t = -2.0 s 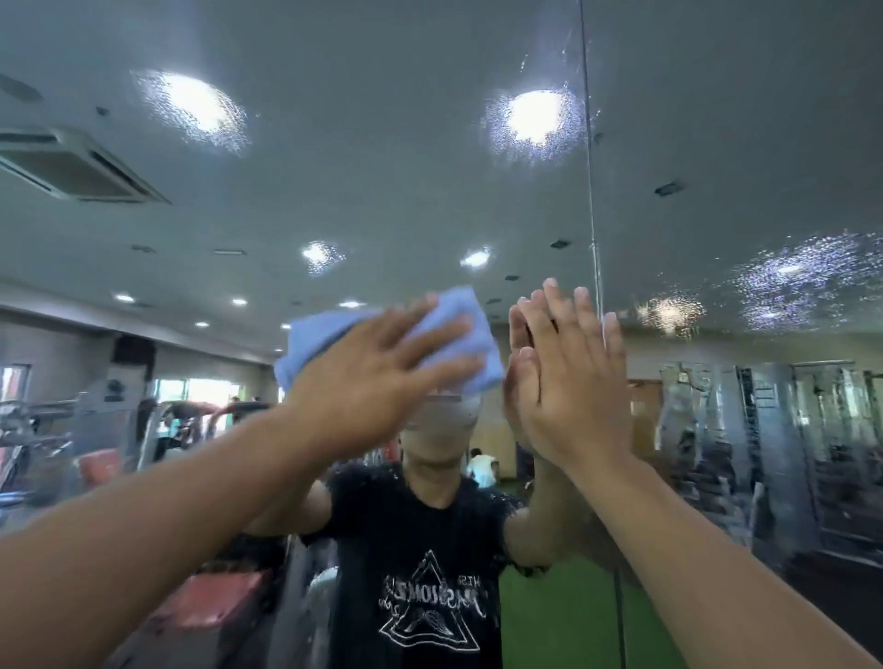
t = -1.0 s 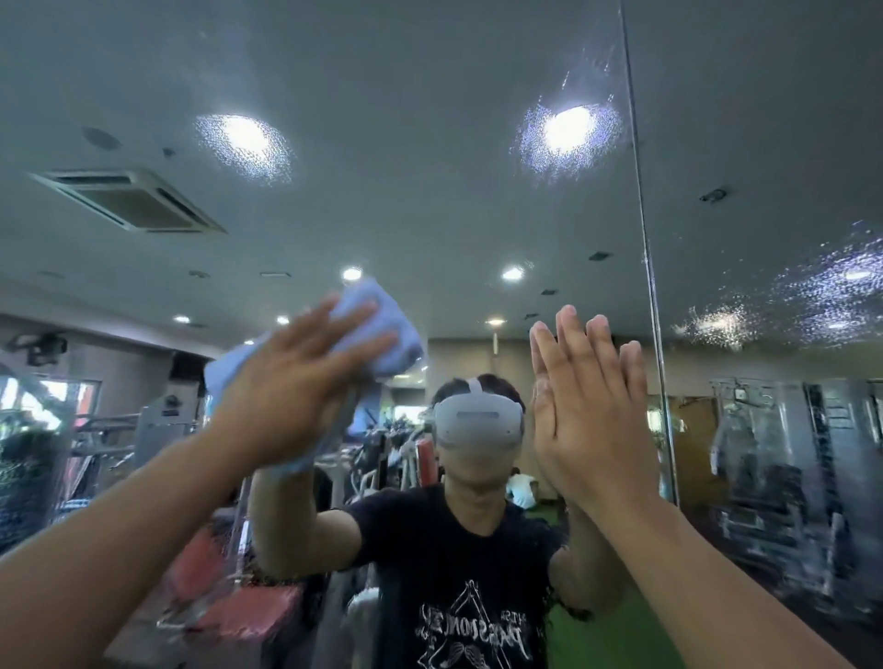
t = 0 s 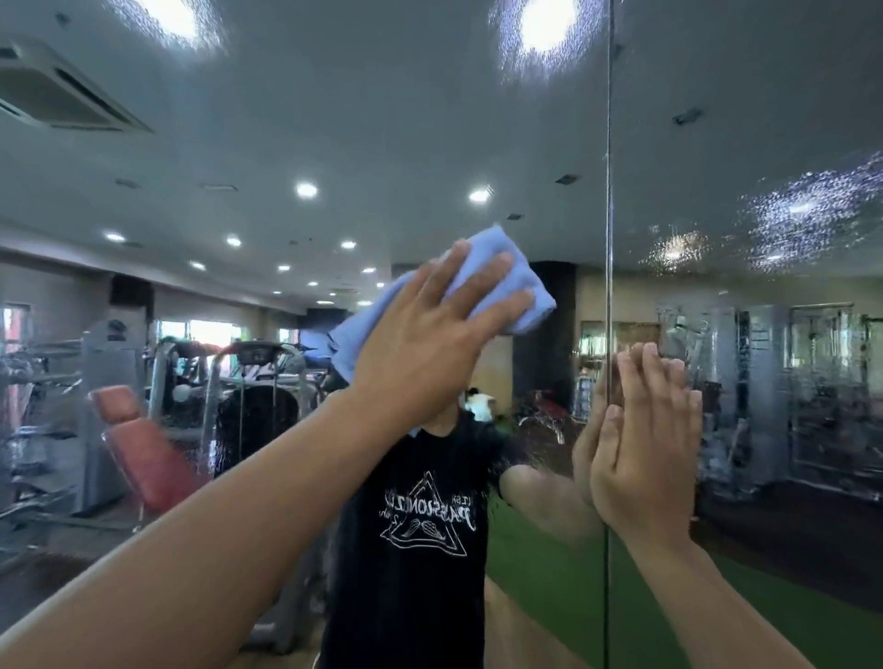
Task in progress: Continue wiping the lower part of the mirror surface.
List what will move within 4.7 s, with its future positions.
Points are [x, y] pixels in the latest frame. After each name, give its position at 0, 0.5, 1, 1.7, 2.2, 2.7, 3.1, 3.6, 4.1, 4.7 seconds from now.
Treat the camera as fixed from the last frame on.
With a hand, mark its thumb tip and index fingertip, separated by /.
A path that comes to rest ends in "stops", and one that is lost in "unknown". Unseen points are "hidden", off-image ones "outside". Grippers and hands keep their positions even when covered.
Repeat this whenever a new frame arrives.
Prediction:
light blue cloth: [441, 306] [477, 381] [503, 508] [483, 494] [487, 539] [398, 463] [281, 422] [273, 542] [298, 509] [134, 434]
left hand: [452, 336]/[510, 294] [478, 406]/[553, 382] [528, 544]/[569, 540] [494, 510]/[550, 509] [513, 569]/[557, 559] [411, 476]/[447, 415] [296, 425]/[311, 359] [267, 561]/[299, 496] [310, 514]/[339, 448] [160, 438]/[178, 365]
right hand: [620, 408]/[632, 350] [641, 431]/[656, 372] [652, 446]/[661, 389] [647, 445]/[664, 388] [649, 446]/[662, 388] [549, 437]/[551, 380] [469, 465]/[465, 410] [471, 463]/[467, 408] [460, 467]/[465, 407] [259, 452]/[266, 389]

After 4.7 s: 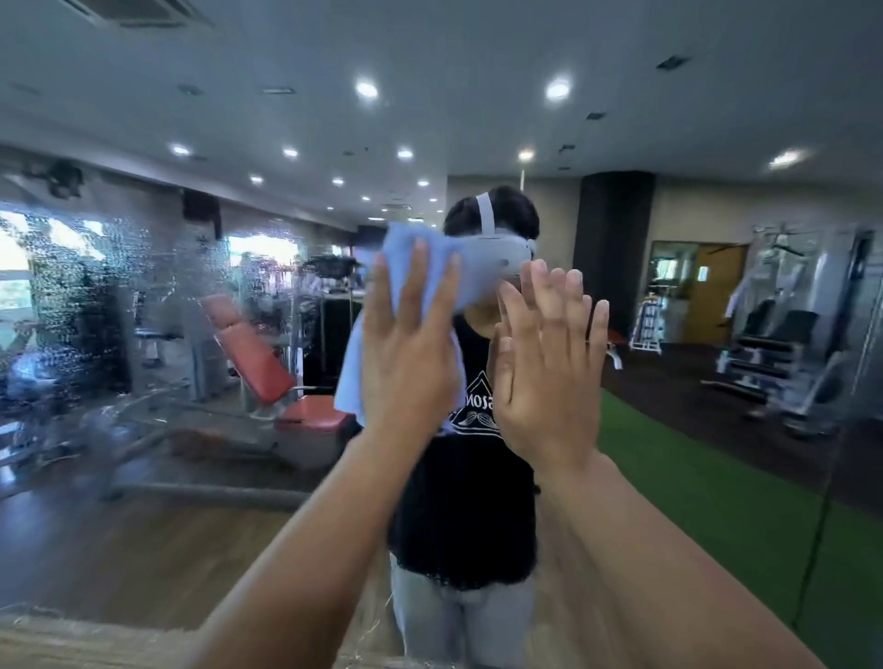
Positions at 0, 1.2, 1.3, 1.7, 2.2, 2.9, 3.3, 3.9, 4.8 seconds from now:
light blue cloth: [404, 317] [232, 288] [286, 269] [271, 411] [356, 369] [336, 357] [227, 317] [263, 408] [236, 331]
left hand: [424, 321]/[438, 255] [243, 279]/[234, 217] [306, 266]/[306, 193] [268, 427]/[288, 370] [374, 371]/[392, 306] [351, 359]/[376, 296] [241, 315]/[239, 252] [278, 423]/[293, 365] [247, 333]/[256, 274]
right hand: [516, 338]/[518, 280] [463, 338]/[483, 284] stops

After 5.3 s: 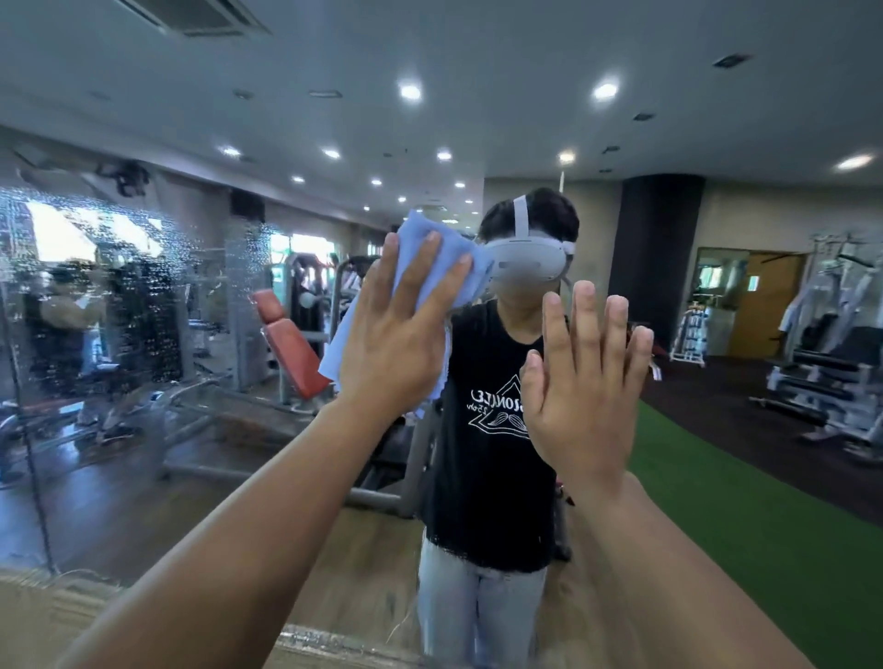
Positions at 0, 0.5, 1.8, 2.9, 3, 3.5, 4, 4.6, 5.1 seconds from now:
light blue cloth: [407, 306] [331, 396] [214, 228] [182, 385] [158, 337] [222, 394] [196, 284] [133, 263] [180, 392]
left hand: [427, 310]/[450, 258] [340, 398]/[371, 362] [231, 231]/[233, 164] [203, 387]/[230, 362] [174, 344]/[191, 302] [242, 399]/[264, 362] [217, 286]/[219, 222] [151, 257]/[140, 201] [202, 393]/[219, 358]
right hand: [546, 350]/[570, 295] [454, 351]/[475, 292] [347, 338]/[357, 281] [354, 337]/[372, 283] stops

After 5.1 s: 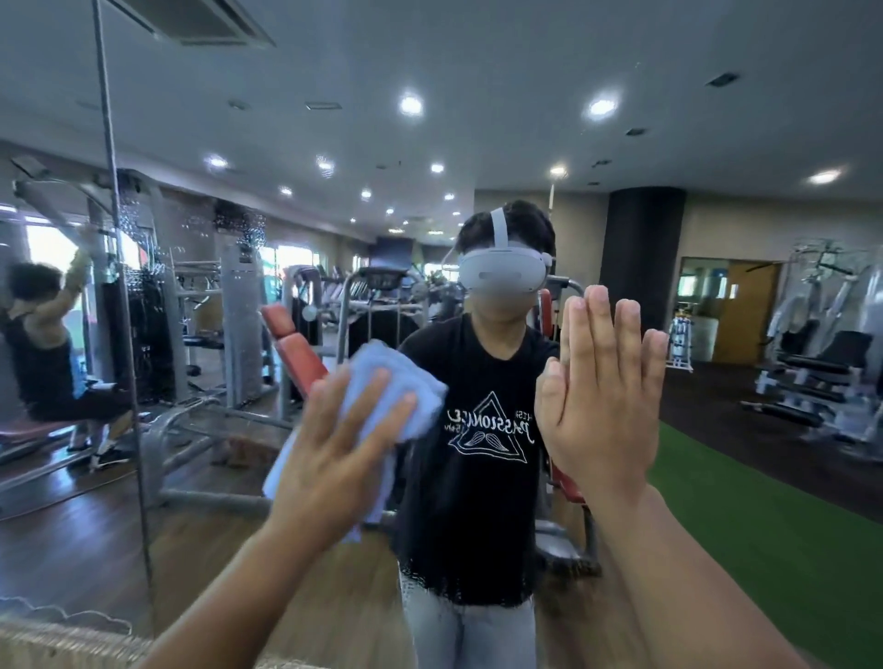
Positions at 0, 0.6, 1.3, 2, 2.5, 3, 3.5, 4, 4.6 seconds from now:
light blue cloth: [356, 428] [432, 417] [447, 361] [389, 298] [383, 333] [178, 379] [261, 341] [136, 219] [121, 269]
left hand: [376, 428]/[397, 386] [440, 413]/[485, 375] [455, 359]/[506, 299] [403, 293]/[414, 226] [393, 332]/[409, 270] [180, 390]/[197, 331] [278, 334]/[311, 287] [154, 212]/[148, 143] [139, 266]/[148, 209]
right hand: [565, 359]/[594, 299] [564, 358]/[593, 299] [564, 358]/[591, 298] [563, 358]/[593, 300] [562, 359]/[592, 297] [386, 345]/[403, 279] [365, 332]/[384, 269] stops

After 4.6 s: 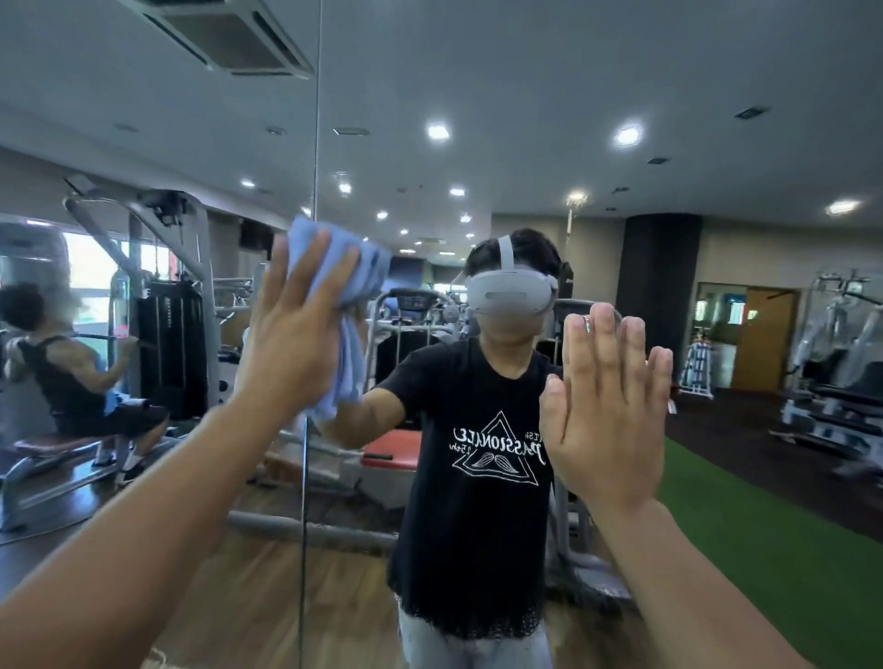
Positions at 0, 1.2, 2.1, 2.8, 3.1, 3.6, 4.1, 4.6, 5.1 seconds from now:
light blue cloth: [317, 308] [393, 432] [380, 345] [373, 379] [378, 369] [351, 438] [344, 515] [395, 551] [433, 547]
left hand: [333, 305]/[348, 248] [403, 436]/[459, 411] [384, 348]/[439, 305] [377, 378]/[432, 354] [394, 365]/[380, 326] [353, 443]/[343, 392] [349, 530]/[348, 473] [386, 591]/[414, 538] [443, 568]/[463, 523]
right hand: [566, 377]/[593, 316] [564, 378]/[592, 317] [566, 377]/[592, 316] [564, 378]/[592, 317] [565, 376]/[592, 316] [559, 428]/[563, 361] [529, 478]/[523, 417] stops

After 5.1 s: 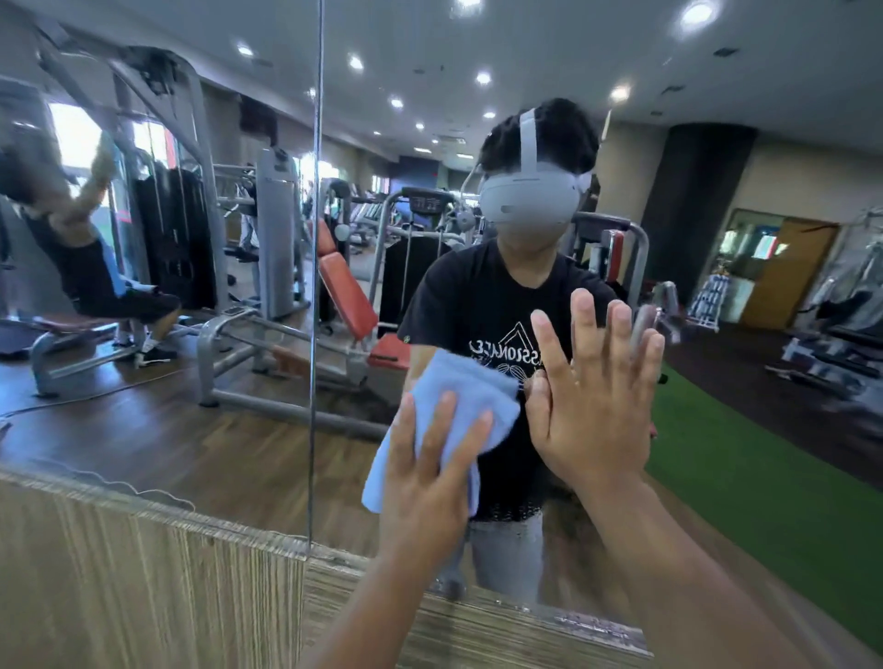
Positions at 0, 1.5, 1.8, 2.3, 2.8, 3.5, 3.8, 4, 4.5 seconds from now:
light blue cloth: [441, 430] [388, 507] [333, 522] [333, 529] [332, 529] [339, 530] [396, 540] [380, 508] [368, 369]
left hand: [450, 450]/[474, 410] [376, 508]/[327, 488] [315, 522]/[266, 506] [310, 531]/[260, 511] [312, 527]/[264, 503] [306, 519]/[266, 515] [372, 533]/[329, 526] [346, 495]/[304, 492] [358, 368]/[312, 337]

